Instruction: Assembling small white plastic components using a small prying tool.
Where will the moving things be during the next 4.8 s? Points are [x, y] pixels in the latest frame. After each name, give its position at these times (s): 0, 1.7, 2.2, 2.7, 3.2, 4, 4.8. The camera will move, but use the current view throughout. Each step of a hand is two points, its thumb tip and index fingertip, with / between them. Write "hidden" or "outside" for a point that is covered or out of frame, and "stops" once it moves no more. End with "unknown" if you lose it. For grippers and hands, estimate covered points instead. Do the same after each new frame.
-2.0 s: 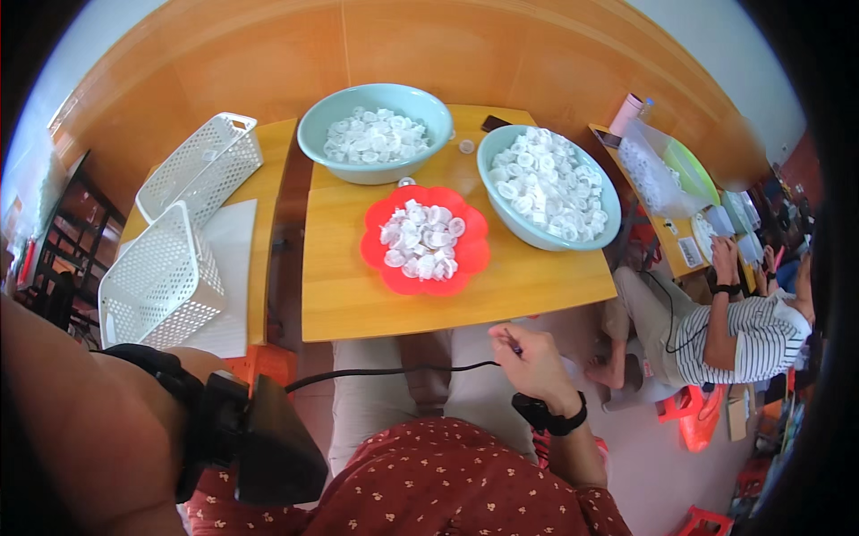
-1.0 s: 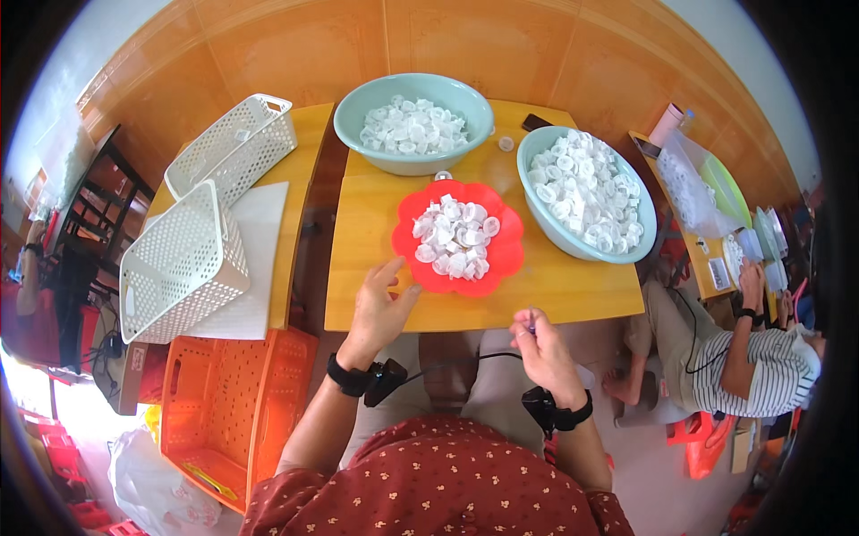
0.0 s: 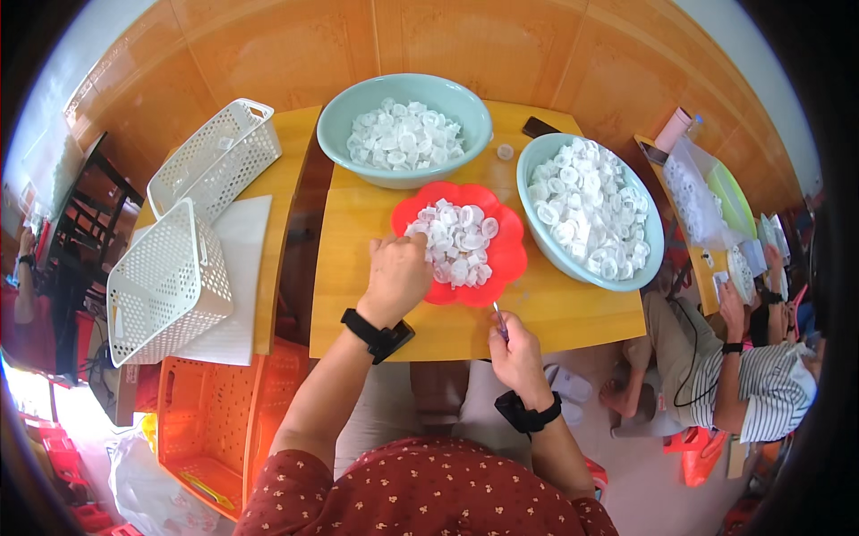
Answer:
small purple-handled prying tool: [501, 323] [442, 340] [426, 355] [424, 349] [422, 347] [416, 342] [417, 335]
left hand: [423, 263]/[420, 250] [390, 332]/[396, 313] [396, 340]/[400, 317] stops
right hand: [494, 330]/[497, 320] [430, 351]/[434, 343] [427, 364]/[424, 348] [428, 358]/[427, 345] [428, 359]/[414, 331] [421, 357]/[409, 334] [443, 364]/[425, 328]

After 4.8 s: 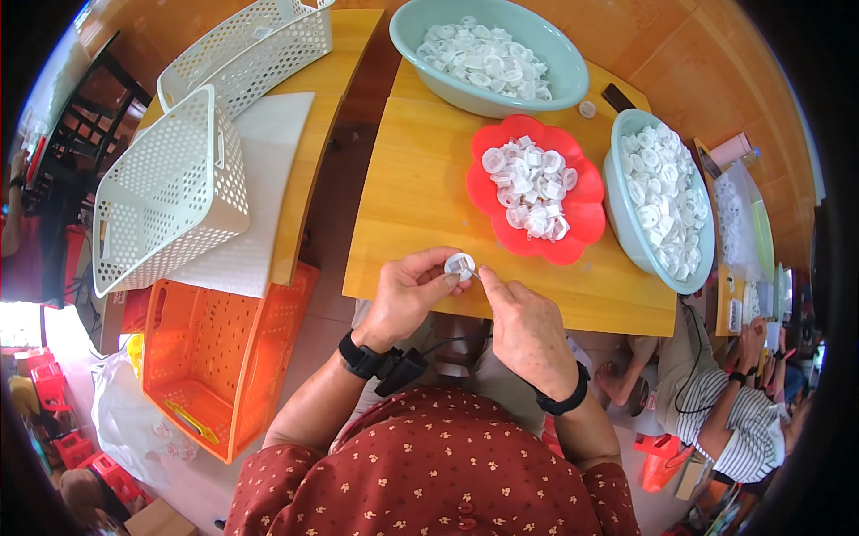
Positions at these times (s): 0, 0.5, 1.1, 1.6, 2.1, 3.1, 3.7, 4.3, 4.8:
small purple-handled prying tool: [479, 277] [478, 279] [478, 280] [470, 282] [478, 280] hidden [478, 284] [476, 285] [500, 277]
right hand: [501, 315]/[490, 271] [499, 309]/[489, 271] [481, 311]/[479, 269] [472, 315]/[480, 270] [492, 310]/[488, 273] [497, 318]/[490, 286] [501, 321]/[495, 281] [497, 319]/[487, 282] [507, 297]/[503, 272]

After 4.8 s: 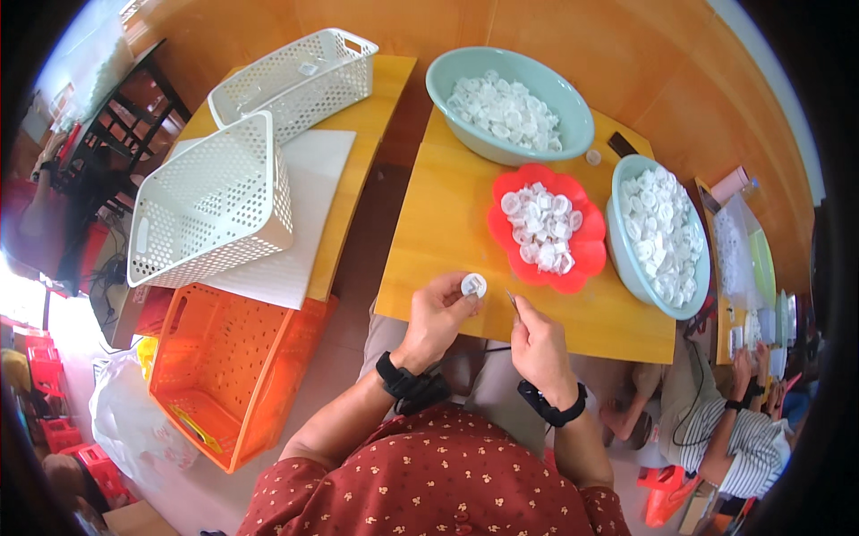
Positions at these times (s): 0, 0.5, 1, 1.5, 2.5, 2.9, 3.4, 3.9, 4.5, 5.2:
small purple-handled prying tool: [514, 304] [515, 307] [521, 299] [532, 299] [537, 296] [539, 294] [543, 292] [540, 293] [530, 314] [514, 314]
left hand: [475, 297]/[479, 282] [543, 146]/[521, 121] [499, 227]/[498, 216] [516, 259]/[511, 256] [514, 310]/[518, 291] [516, 314]/[522, 288] [519, 303]/[523, 294] [518, 310]/[523, 300] [492, 301]/[502, 284] [495, 301]/[505, 287]
right hand: [519, 322]/[517, 299] [518, 322]/[520, 298] [523, 320]/[516, 299] [532, 312]/[526, 295] [524, 293]/[526, 299] [525, 287]/[525, 296] [529, 286]/[528, 292] [527, 293]/[527, 298] [521, 318]/[521, 308] [521, 332]/[517, 300]

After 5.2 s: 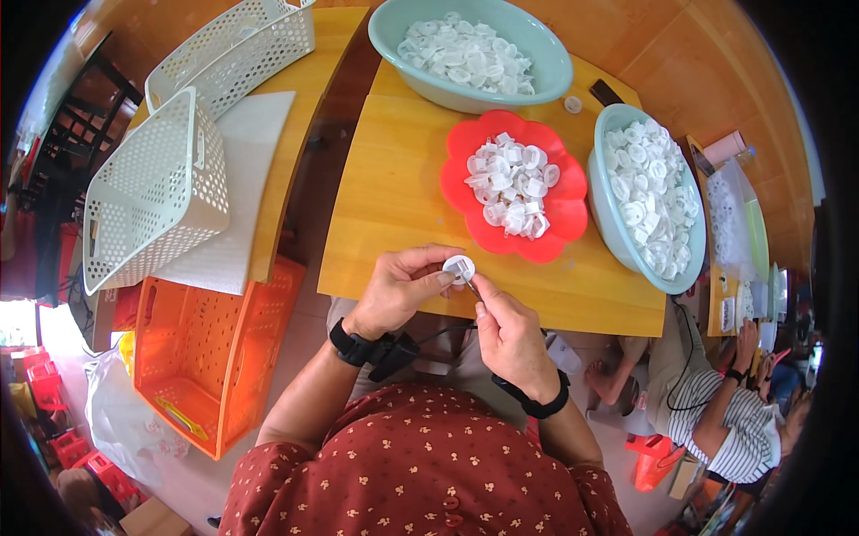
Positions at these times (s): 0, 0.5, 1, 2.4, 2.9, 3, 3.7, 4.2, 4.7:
right hand: [484, 310]/[478, 273] [482, 306]/[473, 274] [491, 305]/[486, 274] [478, 303]/[473, 279] [469, 306]/[468, 269] [467, 306]/[468, 267] [485, 314]/[480, 271] stops

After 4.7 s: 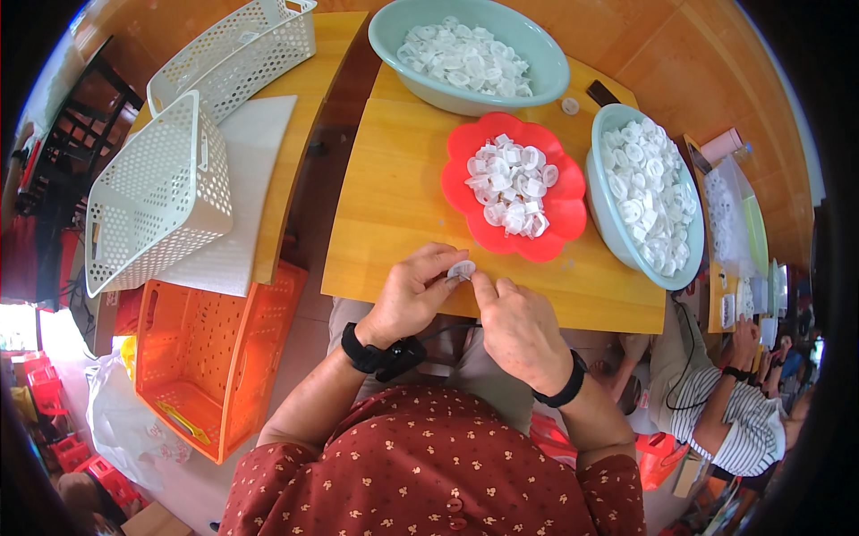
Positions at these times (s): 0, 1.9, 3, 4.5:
small purple-handled prying tool: hidden [484, 268] [492, 275] [498, 357]
left hand: [460, 280]/[467, 260] [454, 273]/[457, 245] [472, 217]/[474, 202] unknown
right hand: [492, 312]/[488, 279] [492, 296]/[490, 273] [497, 299]/[499, 276] [498, 361]/[482, 369]

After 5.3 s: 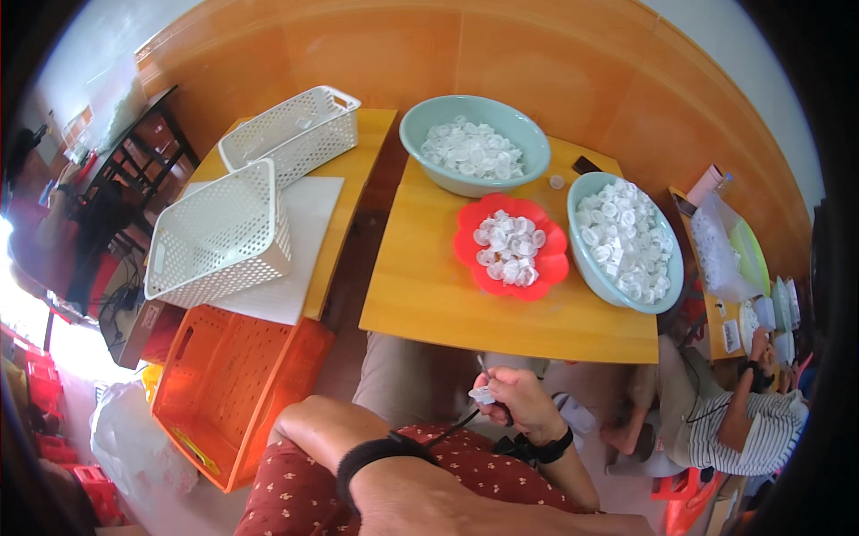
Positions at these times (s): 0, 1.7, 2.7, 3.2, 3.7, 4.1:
small purple-handled prying tool: [494, 391] [499, 373] [479, 318] [479, 319] [465, 329] [465, 320]
round white plastic component: [482, 395] [491, 385] [454, 322] [462, 310] [451, 303] [451, 303]
right hand: [486, 383]/[478, 391] [496, 377]/[484, 383] [464, 323]/[466, 323] [465, 318]/[463, 322] [467, 341]/[466, 309] [472, 339]/[467, 304]

